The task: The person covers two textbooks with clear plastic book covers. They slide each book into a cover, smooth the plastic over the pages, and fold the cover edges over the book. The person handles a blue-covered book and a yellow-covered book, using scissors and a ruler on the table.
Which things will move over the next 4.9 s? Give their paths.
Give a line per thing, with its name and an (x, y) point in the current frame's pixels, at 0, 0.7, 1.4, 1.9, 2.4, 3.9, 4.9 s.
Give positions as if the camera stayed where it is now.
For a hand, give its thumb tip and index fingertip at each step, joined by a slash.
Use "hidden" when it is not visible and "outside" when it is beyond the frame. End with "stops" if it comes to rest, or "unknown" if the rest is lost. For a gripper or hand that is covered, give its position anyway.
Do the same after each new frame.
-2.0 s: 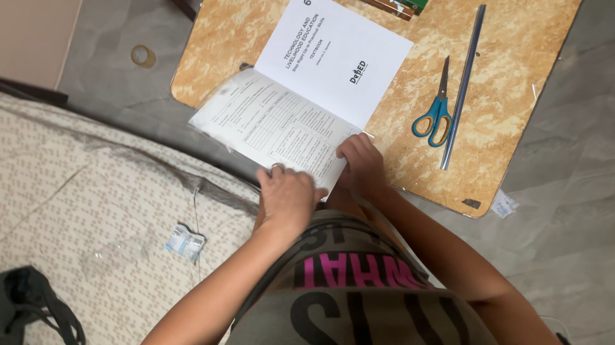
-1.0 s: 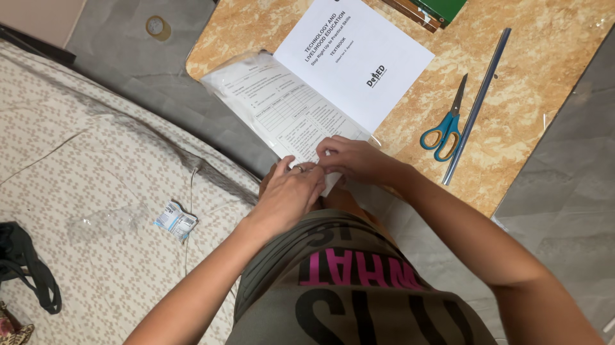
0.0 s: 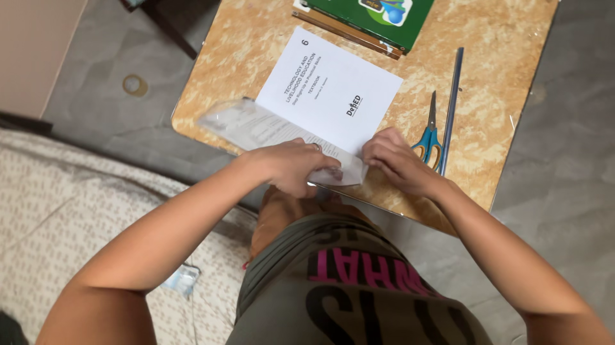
blue textbook in clear plastic cover: (309, 117) (303, 106) (321, 111) (327, 110) (339, 111) (315, 117) (293, 102)
left hand: (312, 194)/(336, 177) (330, 144)/(327, 144) (331, 82)/(370, 59) (262, 92)/(257, 71) (273, 109)/(274, 97) (278, 102)/(294, 97) (261, 106)/(266, 111)
right hand: (367, 164)/(370, 163) (382, 170)/(378, 160) (401, 126)/(412, 118) (367, 141)/(384, 131) (374, 146)/(395, 135) (372, 160)/(370, 149) (286, 138)/(279, 131)

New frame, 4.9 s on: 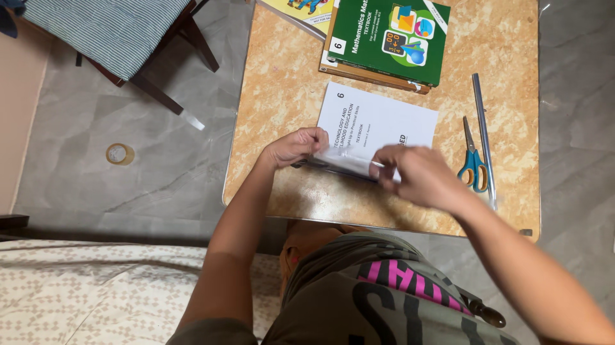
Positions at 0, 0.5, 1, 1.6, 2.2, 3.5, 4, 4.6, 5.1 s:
blue textbook in clear plastic cover: (370, 142) (370, 147) (370, 141) (379, 146) (381, 146) (383, 155) (378, 154) (376, 147) (376, 146)
left hand: (320, 147)/(319, 149) (321, 151)/(318, 151) (334, 138)/(338, 137) (317, 151)/(314, 142) (319, 154)/(315, 146) (319, 183)/(317, 166) (315, 181)/(317, 164) (315, 178)/(319, 163) (320, 177)/(324, 163)
right hand: (389, 182)/(377, 175) (383, 210)/(363, 197) (385, 174)/(372, 167) (389, 137)/(382, 129) (391, 137)/(385, 128) (335, 172)/(336, 160) (334, 171)/(334, 156) (339, 158)/(337, 145) (347, 150)/(340, 145)

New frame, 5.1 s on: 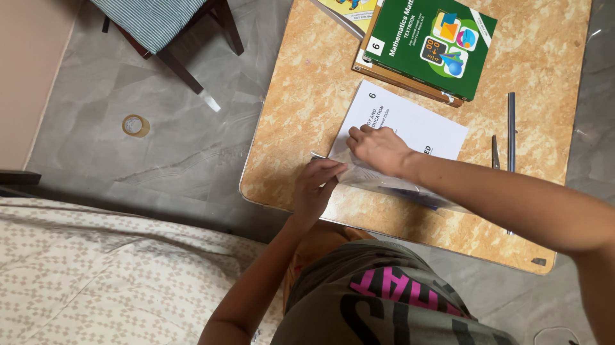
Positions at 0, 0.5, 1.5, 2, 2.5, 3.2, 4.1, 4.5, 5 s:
blue textbook in clear plastic cover: (399, 153) (401, 161) (402, 159) (399, 163) (401, 166) (401, 174) (400, 173) (403, 172) (409, 160)
left hand: (337, 176)/(345, 164) (336, 182)/(344, 171) (333, 185)/(342, 171) (329, 189)/(337, 178) (323, 189)/(333, 180) (350, 165)/(351, 167) (330, 182)/(338, 193) (335, 163)/(335, 168) (347, 156)/(350, 157)
right hand: (368, 153)/(360, 146) (364, 155)/(366, 142) (360, 168)/(358, 165) (355, 172)/(356, 165) (364, 169)/(357, 162) (362, 186)/(363, 174) (361, 187)/(362, 173) (361, 190)/(361, 174) (358, 167)/(356, 137)

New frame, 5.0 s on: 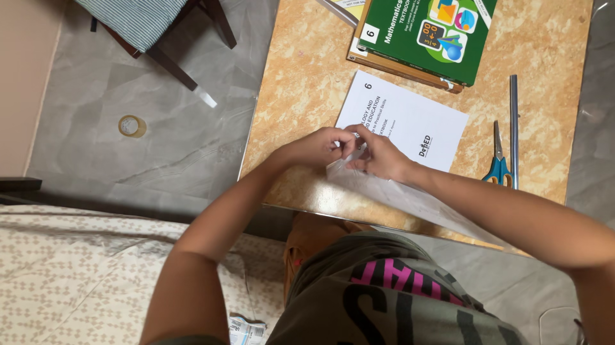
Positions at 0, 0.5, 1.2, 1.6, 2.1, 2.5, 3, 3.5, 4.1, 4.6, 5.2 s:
blue textbook in clear plastic cover: (402, 158) (398, 148) (401, 150) (402, 149) (402, 152) (401, 151) (401, 154) (387, 149) (404, 144) (407, 162) (399, 161)
left hand: (338, 156)/(340, 158) (330, 118)/(338, 114) (335, 152)/(337, 148) (336, 153)/(340, 149) (337, 158)/(342, 155) (343, 158)/(344, 154) (349, 141)/(352, 137) (335, 133)/(337, 128) (350, 173)/(329, 143) (433, 224)/(412, 210) (427, 255)/(422, 236)
right hand: (350, 167)/(347, 136) (360, 155)/(354, 152) (361, 156)/(350, 150) (362, 148)/(353, 149) (375, 152)/(358, 152) (390, 156)/(371, 158) (404, 136)/(384, 134) (531, 102)/(520, 80) (454, 188)/(459, 184) (438, 220)/(433, 209) (411, 172)/(402, 166)

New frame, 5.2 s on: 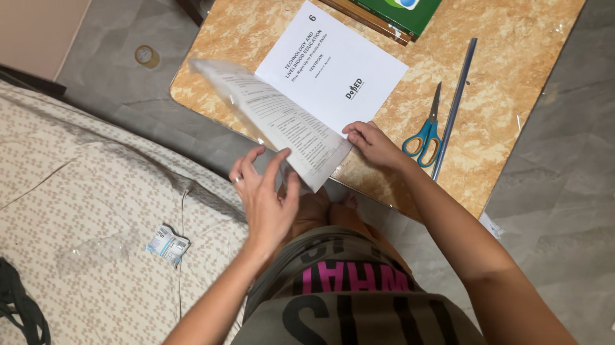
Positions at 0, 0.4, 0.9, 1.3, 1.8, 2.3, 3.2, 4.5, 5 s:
blue textbook in clear plastic cover: (309, 103) (306, 101) (306, 97) (309, 94) (319, 84) (325, 86) (328, 85) (325, 90) (339, 110)
left hand: (290, 180)/(285, 156) (273, 183)/(286, 154) (286, 160)/(298, 155) (297, 151)/(310, 146) (325, 143)/(334, 134) (322, 145)/(331, 134) (336, 127)/(352, 122) (361, 115)/(387, 76) (192, 67)/(190, 65)
right hand: (349, 137)/(345, 132) (348, 139)/(344, 142) (335, 154)/(334, 153) (349, 147)/(346, 143) (343, 139)/(342, 140) (344, 135)/(342, 135) (336, 136)/(329, 126) (363, 145)/(362, 147) (392, 151)/(402, 144)

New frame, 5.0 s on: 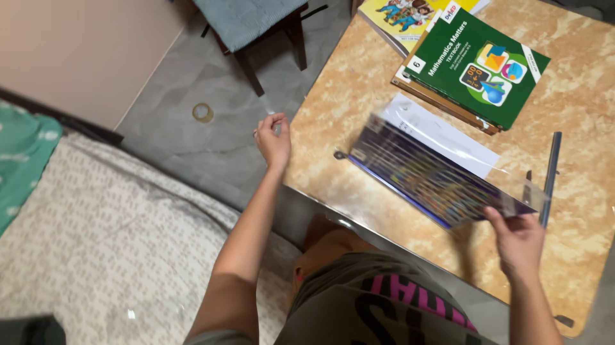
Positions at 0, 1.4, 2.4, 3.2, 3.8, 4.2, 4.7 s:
blue textbook in clear plastic cover: (432, 168) (416, 162) (416, 162) (416, 162) (416, 162) (425, 163) (386, 169)
small strip of clear tape: hidden hidden (280, 67) (437, 151) (581, 248) hidden hidden
left hand: (284, 119)/(282, 117) (335, 75)/(334, 74) (285, 67)/(289, 74) (425, 136)/(426, 143) (539, 228)/(544, 221) (485, 246)/(471, 234) (429, 221)/(419, 211)
right hand: (489, 210)/(497, 204) (508, 309)/(543, 305) outside (446, 168)/(451, 184) (592, 249)/(611, 270) (593, 191)/(591, 184) (459, 205)/(450, 208)

